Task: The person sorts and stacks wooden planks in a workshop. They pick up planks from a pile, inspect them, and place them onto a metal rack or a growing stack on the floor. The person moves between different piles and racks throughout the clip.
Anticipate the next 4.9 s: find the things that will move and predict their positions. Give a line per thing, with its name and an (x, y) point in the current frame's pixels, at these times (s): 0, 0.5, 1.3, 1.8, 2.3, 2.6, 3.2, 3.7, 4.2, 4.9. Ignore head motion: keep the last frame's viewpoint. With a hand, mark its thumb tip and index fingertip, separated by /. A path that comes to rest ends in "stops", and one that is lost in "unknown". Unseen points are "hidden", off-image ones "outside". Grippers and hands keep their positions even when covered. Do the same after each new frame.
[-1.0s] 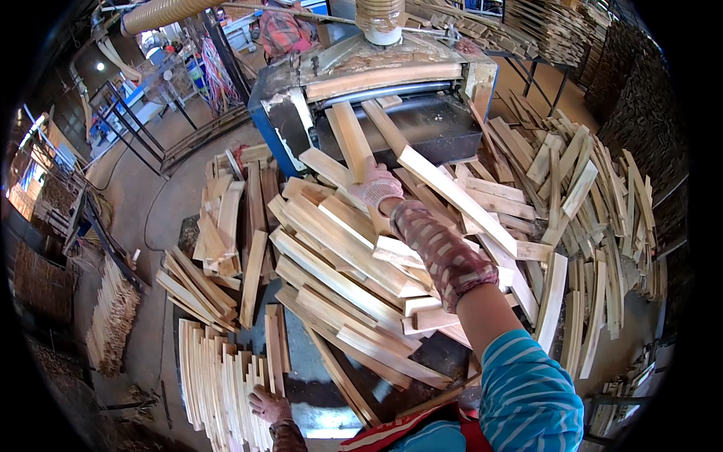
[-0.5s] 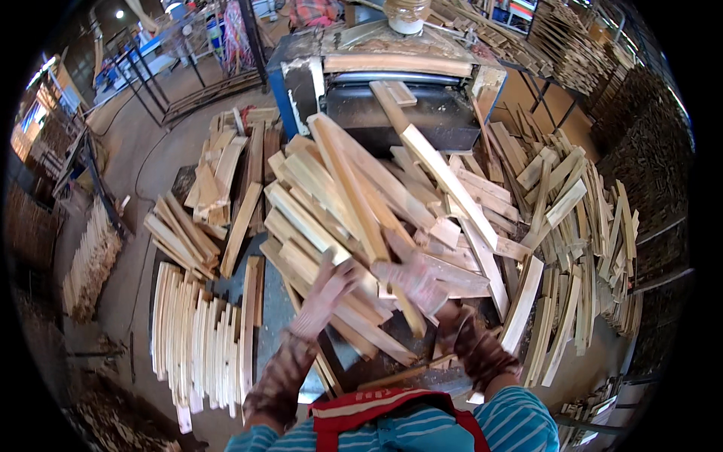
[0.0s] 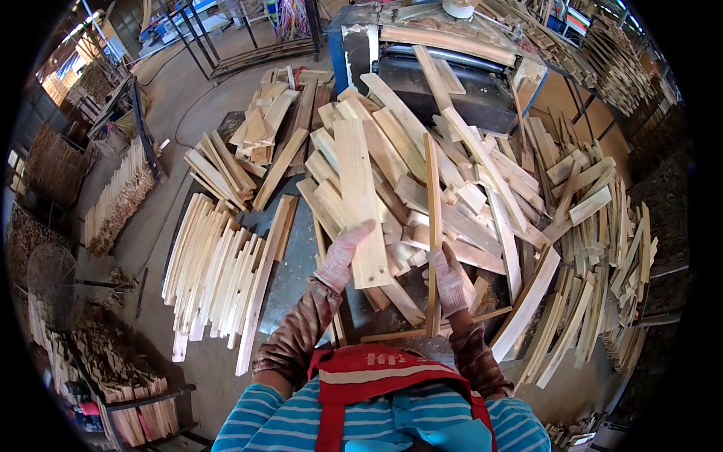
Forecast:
tan wooden plank: (433, 232) (427, 231) (357, 225) (345, 198) (368, 168) (377, 167) (372, 177) (380, 138) stops
wide pale knotted plank: (360, 201) (264, 290) (259, 304) (259, 304) hidden hidden hidden hidden hidden hidden
pale streaked wooden plank: (433, 77) (433, 77) (433, 77) (433, 77) (435, 91) (437, 158) (435, 187) (432, 179) (430, 171) (470, 210)
long pale wooden plank: hidden hidden (456, 74) (456, 74) (456, 74) (456, 74) (448, 87) (502, 157) (404, 213) (426, 247)
left hand: (369, 227)/(380, 224) (256, 319)/(242, 299) (343, 278)/(339, 262) (350, 213)/(356, 212) (346, 160)/(376, 175) (356, 151)/(385, 165) (363, 183)/(376, 190) (365, 124)/(354, 108) (366, 239)/(383, 233) (392, 250)/(406, 250)
right hand: (434, 252)/(435, 243) (434, 260)/(435, 249) (383, 278)/(385, 261) (444, 150)/(461, 139) (446, 141)/(454, 136) (450, 233)/(460, 214) (444, 137)/(462, 125) (454, 236)/(469, 217) (417, 236)/(448, 216) (452, 287)/(486, 265)

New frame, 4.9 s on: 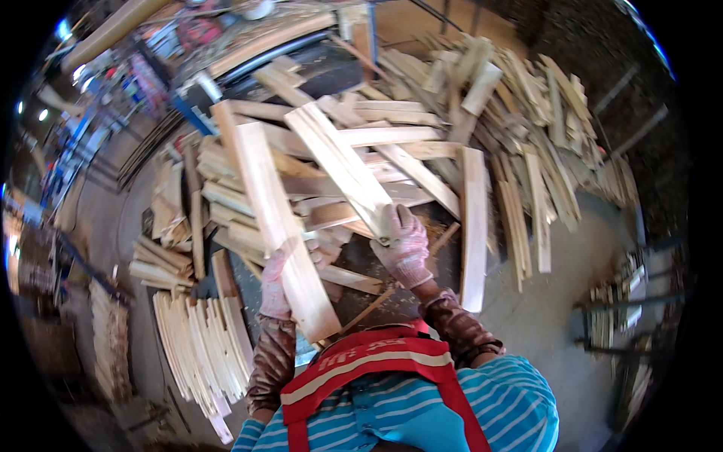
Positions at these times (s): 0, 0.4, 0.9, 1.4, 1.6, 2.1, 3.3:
pale streaked wooden plank: (341, 169) (469, 195) (467, 205) (467, 205) (467, 205) (467, 205) hidden
long pale wooden plank: (281, 229) (258, 251) (225, 298) (239, 347) (240, 346) (239, 347) (255, 344)
left hand: (283, 247)/(302, 239) (267, 286)/(279, 270) (244, 300)/(257, 291) (255, 358)/(239, 353) (255, 359)/(242, 355) (283, 423)/(257, 433) (180, 355)/(181, 352)
right hand: (377, 243)/(392, 205) (454, 254)/(473, 238) (424, 223)/(431, 204) (327, 234)/(320, 212) (323, 250)/(314, 230) (297, 373)/(295, 364) (259, 347)/(270, 328)

